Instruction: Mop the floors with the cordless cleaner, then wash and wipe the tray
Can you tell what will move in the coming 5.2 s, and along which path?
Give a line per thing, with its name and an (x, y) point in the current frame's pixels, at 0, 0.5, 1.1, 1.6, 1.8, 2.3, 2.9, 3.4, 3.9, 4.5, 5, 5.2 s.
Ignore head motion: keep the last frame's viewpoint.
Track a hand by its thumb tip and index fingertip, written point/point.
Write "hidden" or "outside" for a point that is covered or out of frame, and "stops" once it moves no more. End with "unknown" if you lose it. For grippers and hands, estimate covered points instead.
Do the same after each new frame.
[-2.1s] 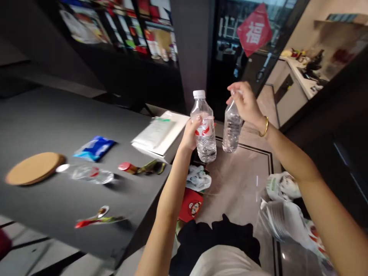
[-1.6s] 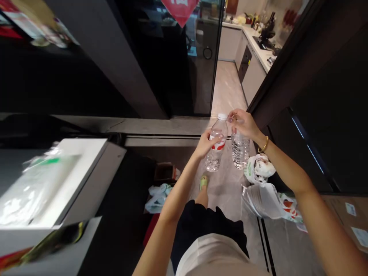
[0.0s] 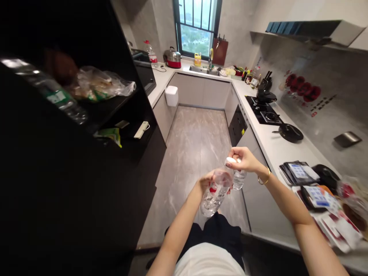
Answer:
clear plastic bottle with red label: (216, 192) (212, 99) (203, 69) (202, 64) (202, 64) (200, 65) (201, 66) (201, 68) (201, 68) (201, 63) stops
clear ribbed plastic bottle without label: (239, 176) (218, 91) (210, 65) (210, 58) (208, 58) (206, 56) (208, 59) (209, 60) (206, 59) (206, 57) (204, 65) (204, 67)
white bottle cap: (231, 161) (214, 88) (212, 61) (211, 55) (209, 55) (207, 55) (208, 57) (209, 59) (208, 58) (207, 54) (209, 56) hidden
left hand: (214, 177)/(231, 180) (206, 99)/(215, 107) (202, 67)/(207, 73) (201, 60)/(204, 63) (200, 62)/(203, 62) (199, 66)/(201, 65) (200, 66)/(202, 67) (203, 70)/(201, 70) (202, 69)/(201, 70) (205, 60)/(206, 60) (203, 64)/(205, 65) (203, 67)/(205, 67)
right hand: (225, 166)/(231, 162) (214, 88)/(212, 91) (211, 60)/(210, 63) (210, 54)/(210, 56) (209, 54)/(209, 56) (207, 54)/(207, 55) (208, 57)/(208, 58) (209, 58)/(209, 59) (207, 57)/(207, 59) (208, 52)/(207, 55) (209, 55)/(208, 58) (207, 61)/(207, 63)

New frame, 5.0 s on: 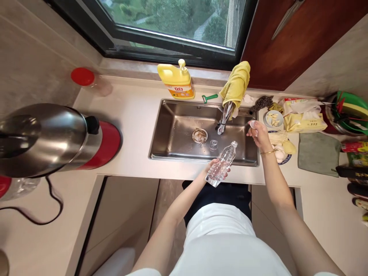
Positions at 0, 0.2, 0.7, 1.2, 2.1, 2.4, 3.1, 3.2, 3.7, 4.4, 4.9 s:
clear plastic bottle with red label: (213, 145) (213, 145) (212, 142) (218, 142) (239, 148) (240, 149) (237, 149) (237, 149) (244, 150) (269, 226) outside
clear ribbed plastic bottle without label: (222, 164) (221, 165) (210, 163) (200, 160) (204, 160) (203, 159) (203, 156) (203, 155) (203, 158) (238, 200) outside
left hand: (221, 160)/(230, 166) (221, 157)/(228, 162) (206, 157)/(214, 158) (195, 155)/(204, 154) (199, 153)/(211, 152) (198, 150)/(211, 149) (197, 148)/(211, 147) (196, 147)/(210, 146) (197, 149)/(208, 147) (234, 205)/(241, 194) outside
right hand: (256, 122)/(250, 126) (240, 131)/(240, 136) (212, 145)/(213, 138) (220, 140)/(222, 139) (243, 147)/(242, 145) (243, 148)/(242, 146) (241, 148)/(241, 146) (241, 148)/(241, 145) (247, 149)/(247, 146) (272, 239)/(273, 230) outside

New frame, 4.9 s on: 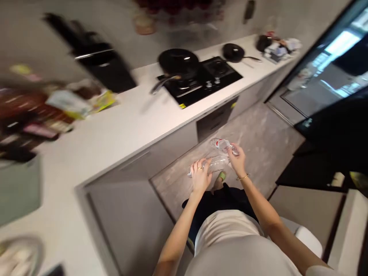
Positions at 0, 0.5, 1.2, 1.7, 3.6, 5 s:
clear plastic bottle with red label: (224, 146) (284, 115) (318, 85) (329, 63) hidden hidden
clear ribbed plastic bottle without label: (210, 165) (269, 116) (309, 82) (318, 64) (311, 61) hidden
left hand: (211, 171)/(212, 159) (270, 119)/(274, 114) (309, 84)/(316, 81) (319, 67)/(323, 64) (313, 61)/(310, 60) (338, 60)/(335, 61)
right hand: (229, 149)/(230, 145) (290, 113)/(287, 115) (326, 82)/(323, 88) (334, 60)/(330, 65) (316, 60)/(314, 61) (338, 59)/(335, 61)

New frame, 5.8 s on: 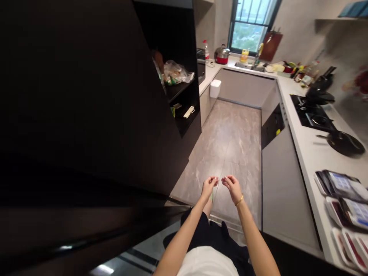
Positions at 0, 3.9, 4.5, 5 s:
black grill tray with cream ends: hidden (236, 98) (245, 77) (252, 69)
pale paper label: hidden (230, 89) (244, 68) (251, 61)
left hand: (219, 177)/(218, 179) (228, 92)/(228, 94) (239, 72)/(239, 73) (247, 64)/(247, 66)
right hand: (225, 177)/(225, 178) (250, 107)/(252, 108) (253, 85)/(253, 85) (258, 76)/(258, 76)

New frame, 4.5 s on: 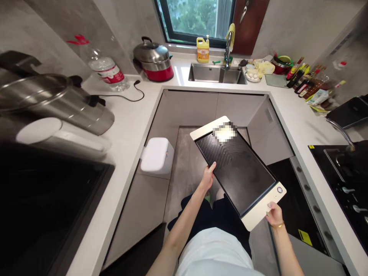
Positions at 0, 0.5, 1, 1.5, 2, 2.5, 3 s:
black grill tray with cream ends: (237, 171) (238, 109) (234, 89) (231, 83) (228, 85) stops
pale paper label: (225, 133) (230, 85) (232, 73) (229, 70) stops
left hand: (216, 163)/(218, 160) (225, 99)/(226, 103) (226, 81)/(226, 85) (222, 79)/(222, 82) unknown
right hand: (267, 207)/(268, 206) (257, 129)/(255, 126) (246, 105)/(246, 103) (239, 94)/(240, 93) (239, 93)/(239, 92) (235, 93)/(235, 92) (234, 93)/(234, 92)

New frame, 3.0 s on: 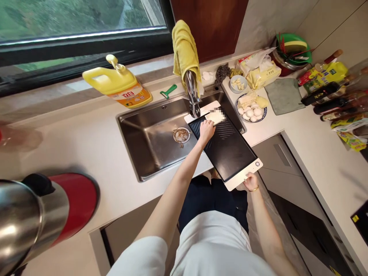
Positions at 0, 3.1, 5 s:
black grill tray with cream ends: (224, 145) (222, 140) (170, 157)
pale paper label: (216, 117) (179, 146) hidden
left hand: (215, 127)/(214, 125) (212, 127)/(208, 116) (136, 160)/(134, 160)
right hand: (247, 176)/(246, 174) (243, 173)/(245, 174) (224, 156)/(220, 159)

